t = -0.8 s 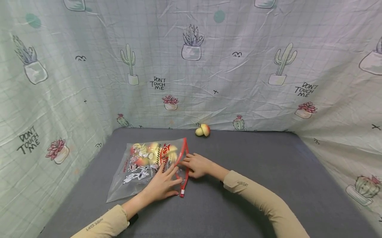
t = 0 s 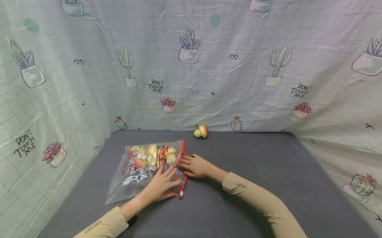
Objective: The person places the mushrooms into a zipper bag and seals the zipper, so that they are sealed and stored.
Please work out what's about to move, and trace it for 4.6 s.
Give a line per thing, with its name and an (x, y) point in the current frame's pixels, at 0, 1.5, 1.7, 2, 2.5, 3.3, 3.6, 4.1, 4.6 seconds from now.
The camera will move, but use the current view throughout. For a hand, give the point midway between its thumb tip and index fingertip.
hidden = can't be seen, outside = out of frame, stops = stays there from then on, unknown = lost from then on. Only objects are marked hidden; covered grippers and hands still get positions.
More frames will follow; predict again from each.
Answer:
right hand: (178, 169) (186, 165) (189, 164) (195, 157) (202, 147) (204, 132) (202, 130) (200, 131) (199, 134)

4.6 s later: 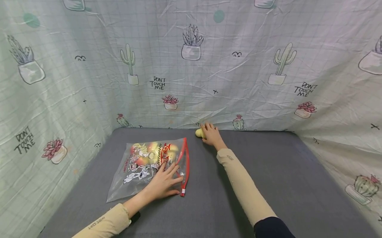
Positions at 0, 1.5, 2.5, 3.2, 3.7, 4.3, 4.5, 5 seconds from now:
yellow toy mushroom with red cap: (201, 132) (204, 136) (206, 147) (202, 153) (197, 156) (192, 158) (190, 159) (187, 160)
right hand: (200, 132) (202, 137) (201, 148) (196, 150) (195, 155) (193, 161) (191, 162) (188, 163)

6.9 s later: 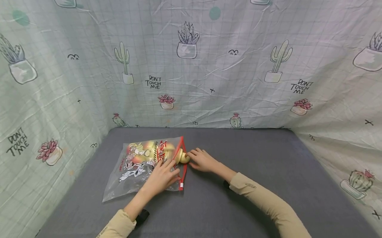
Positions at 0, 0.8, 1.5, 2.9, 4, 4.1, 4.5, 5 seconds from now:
yellow toy mushroom with red cap: (182, 157) (180, 156) (177, 155) (174, 156) stops
left hand: (177, 177) (178, 178) (177, 177) (177, 179) (173, 191) (173, 193) (172, 200) (171, 202)
right hand: (186, 161) (182, 166) (180, 164) (186, 164) (185, 179) (185, 182) (182, 193) (180, 193)

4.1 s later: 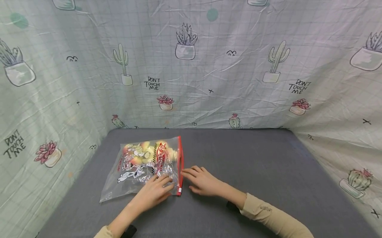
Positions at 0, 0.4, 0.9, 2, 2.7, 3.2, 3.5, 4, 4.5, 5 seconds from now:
left hand: (171, 192) (170, 199) (170, 202) (173, 191) (174, 179) (174, 178) stops
right hand: (183, 182) (181, 192) (179, 193) (177, 187) (177, 177) (176, 176) stops

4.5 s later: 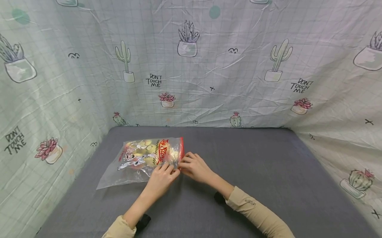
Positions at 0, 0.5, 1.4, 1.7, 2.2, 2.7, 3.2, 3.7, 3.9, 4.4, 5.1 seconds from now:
right hand: (177, 171) (177, 172) (178, 169) (178, 167) (178, 163) (177, 159) (178, 155) (178, 152) (178, 151) (178, 150) (178, 146)

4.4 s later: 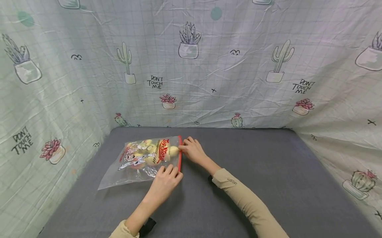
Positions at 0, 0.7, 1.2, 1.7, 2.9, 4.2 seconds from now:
right hand: (179, 150) (180, 147) (179, 146) (179, 143) (177, 139) (176, 136)

